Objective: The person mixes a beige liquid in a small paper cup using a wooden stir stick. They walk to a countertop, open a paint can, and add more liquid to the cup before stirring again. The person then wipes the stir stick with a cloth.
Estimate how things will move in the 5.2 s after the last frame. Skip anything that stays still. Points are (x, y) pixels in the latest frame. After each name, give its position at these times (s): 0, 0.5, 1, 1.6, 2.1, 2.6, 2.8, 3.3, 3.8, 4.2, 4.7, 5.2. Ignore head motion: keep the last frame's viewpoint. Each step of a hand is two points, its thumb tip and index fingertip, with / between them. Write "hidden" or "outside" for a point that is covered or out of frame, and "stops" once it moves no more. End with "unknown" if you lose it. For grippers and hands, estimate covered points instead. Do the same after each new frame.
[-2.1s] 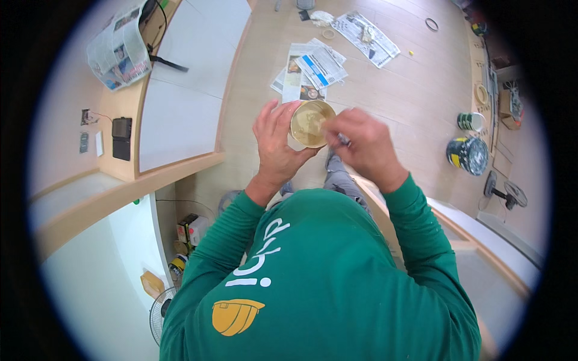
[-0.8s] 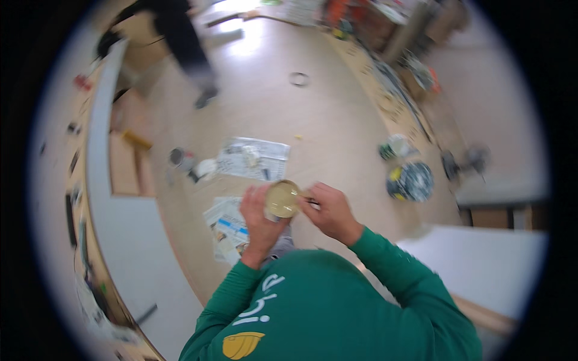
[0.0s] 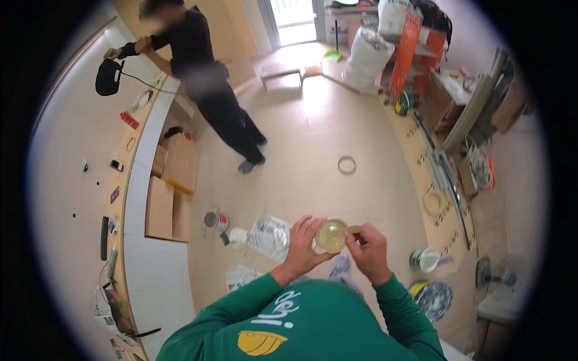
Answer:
small yellow mixing cup: (331, 236) (322, 163) (268, 114) (251, 226) (251, 322) outside outside outside outside hidden hidden hidden
wooden stir stick: (348, 232) (336, 152) (268, 106) (238, 222) (236, 320) outside outside outside outside hidden hidden hidden
thin black paintbrush: (359, 238) (333, 156) (314, 105) hidden hidden hidden hidden (187, 346) outside outside hidden hidden
left hand: (333, 252)/(323, 220) (328, 169)/(311, 141) (280, 124)/(255, 113) (262, 211)/(240, 238) (256, 309)/(244, 336) outside outside outside outside unknown
right hand: (344, 235)/(347, 233) (334, 144)/(335, 145) (290, 94)/(291, 96) (307, 185)/(307, 183) (287, 228)/(281, 226) (258, 315)/(260, 308) (243, 334)/(245, 326) (192, 348)/(194, 347) outside outside unknown

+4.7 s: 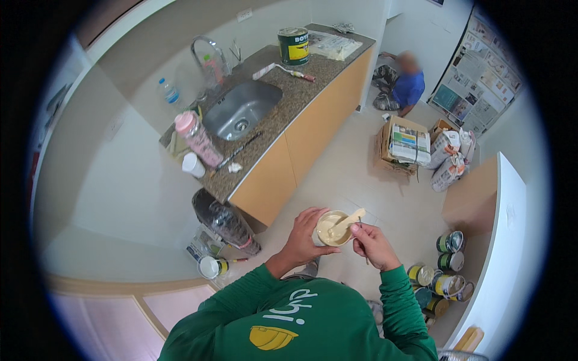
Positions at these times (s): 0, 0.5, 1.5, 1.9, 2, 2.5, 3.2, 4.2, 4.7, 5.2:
small yellow mixing cup: (333, 229) (365, 120) (343, 62) (339, 60) (337, 58) (335, 52) (333, 46) (331, 46) (327, 42) (326, 37)
wooden stir stick: (349, 221) (372, 116) (350, 60) (345, 58) (344, 57) (340, 50) (338, 43) (335, 43) (330, 39) (329, 35)
thin black paintbrush: (363, 240) (384, 125) (358, 63) (352, 60) (351, 59) (347, 52) (345, 45) (342, 43) (338, 38) (337, 32)
green and yellow Boysen paint can: (294, 47) (294, 47) (301, 40) (319, 31) (322, 29) (322, 28) (323, 23) (321, 22) (319, 17) (318, 13)
left hand: (338, 253)/(326, 209) (321, 90)/(313, 78) (299, 49)/(295, 37) (316, 50)/(321, 33) (318, 49)/(325, 31) (319, 48)/(326, 30) (318, 44)/(327, 28) (316, 42)/(324, 30) (315, 35)/(322, 26) (314, 29)/(320, 23)
right hand: (352, 225)/(347, 236) (377, 117)/(376, 128) (352, 61)/(351, 67) (348, 59)/(346, 66) (346, 57)/(345, 64) (343, 49)/(341, 59) (339, 43)/(341, 53) (337, 42)/(338, 51) (333, 38)/(333, 46) (332, 31)/(335, 41)

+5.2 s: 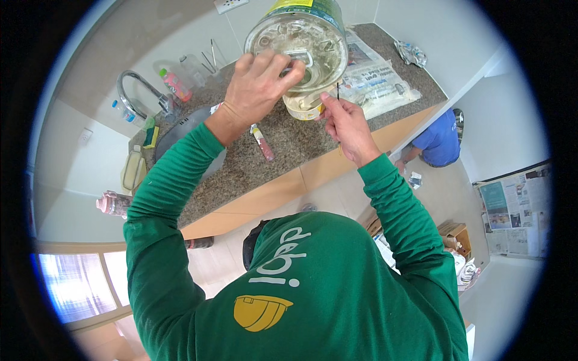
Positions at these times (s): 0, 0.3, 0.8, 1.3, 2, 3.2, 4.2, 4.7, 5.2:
small yellow mixing cup: (304, 104) (304, 98) (305, 84) (312, 91) (336, 120) outside outside outside outside
wooden stir stick: (313, 98) (312, 94) (315, 78) (328, 86) (352, 121) outside outside outside outside
thin black paintbrush: (338, 94) (337, 88) (341, 75) (344, 87) (364, 131) outside outside outside outside
green and yellow Boysen paint can: (297, 43) (296, 41) (296, 30) (289, 38) (282, 72) (246, 287) hidden hidden hidden
left hand: (281, 79)/(298, 68) (280, 73)/(297, 62) (281, 58)/(298, 47) (288, 73)/(293, 40) (286, 69)/(273, 49) outside outside outside outside
right hand: (324, 92)/(324, 114) (323, 86)/(319, 104) (325, 70)/(325, 90) (332, 86)/(330, 105) (350, 127)/(347, 131) outside outside outside outside

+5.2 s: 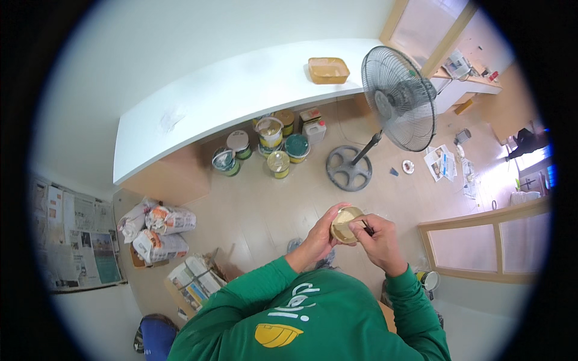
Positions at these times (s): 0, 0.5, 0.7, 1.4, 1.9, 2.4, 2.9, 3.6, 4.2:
small yellow mixing cup: (348, 226) (385, 232) (405, 241) (455, 219) (478, 190) (481, 182) stops
wooden stir stick: (349, 227) (397, 237) (416, 244) (460, 224) (485, 186) (488, 183) (490, 185) (486, 186) (489, 180)
thin black paintbrush: (368, 227) (410, 238) (426, 244) (465, 229) (488, 192) (492, 189) (493, 192) (490, 196) (494, 186)
left hand: (333, 208)/(350, 205) (374, 218)/(384, 214) (397, 228)/(404, 225) (453, 206)/(454, 205) (476, 177)/(476, 180) (479, 170)/(480, 173) (481, 168)/(483, 173) (480, 170)/(481, 175) (481, 165)/(481, 172)
right hand: (353, 228)/(354, 225) (399, 237)/(399, 236) (421, 243)/(421, 239) (466, 228)/(464, 223) (488, 190)/(488, 187) (490, 187)/(489, 185) (493, 194)/(493, 187) (491, 196)/(491, 187) (493, 186)/(492, 181)

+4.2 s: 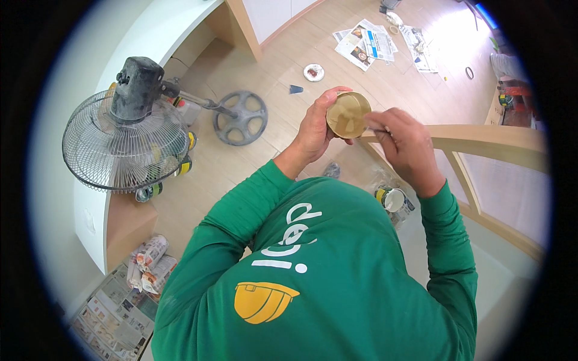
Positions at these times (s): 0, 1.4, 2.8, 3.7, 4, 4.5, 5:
small yellow mixing cup: (349, 115) (333, 58) (350, 11) (356, 10) (360, 12) stops
wooden stir stick: (359, 122) (341, 61) (351, 8) (362, 7) (369, 4) (364, 9) (362, 9)
thin black paintbrush: (379, 131) (345, 74) (354, 14) (370, 11) (378, 8) (370, 13) (369, 15)
left hand: (329, 90)/(350, 92) (315, 40)/(330, 40) outside/(354, 2) outside/(362, 4) stops
right hand: (377, 131)/(370, 121) (352, 73)/(348, 61) (359, 17)/(361, 9) (367, 11)/(366, 4) (373, 9)/(372, 3) (369, 16)/(371, 12) (368, 18)/(369, 12)

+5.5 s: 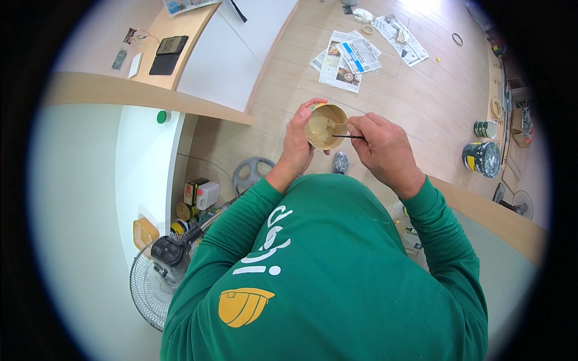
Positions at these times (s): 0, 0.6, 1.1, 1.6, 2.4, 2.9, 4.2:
wooden stir stick: (337, 127) (324, 136) (336, 127) (325, 142) (338, 121) (333, 128) (331, 137)
thin black paintbrush: (348, 136) (334, 144) (351, 132) (330, 153) (355, 125) (343, 136) (342, 141)
left hand: (302, 107)/(325, 102) (304, 111)/(320, 101) (307, 110)/(322, 102) (308, 109)/(321, 102) (304, 112)/(311, 96) (305, 113)/(313, 98) (307, 110)/(325, 102)
right hand: (354, 137)/(350, 127) (337, 147)/(336, 141) (352, 134)/(350, 127) (340, 152)/(336, 143) (348, 129)/(348, 121) (343, 142)/(342, 134) (349, 145)/(342, 136)

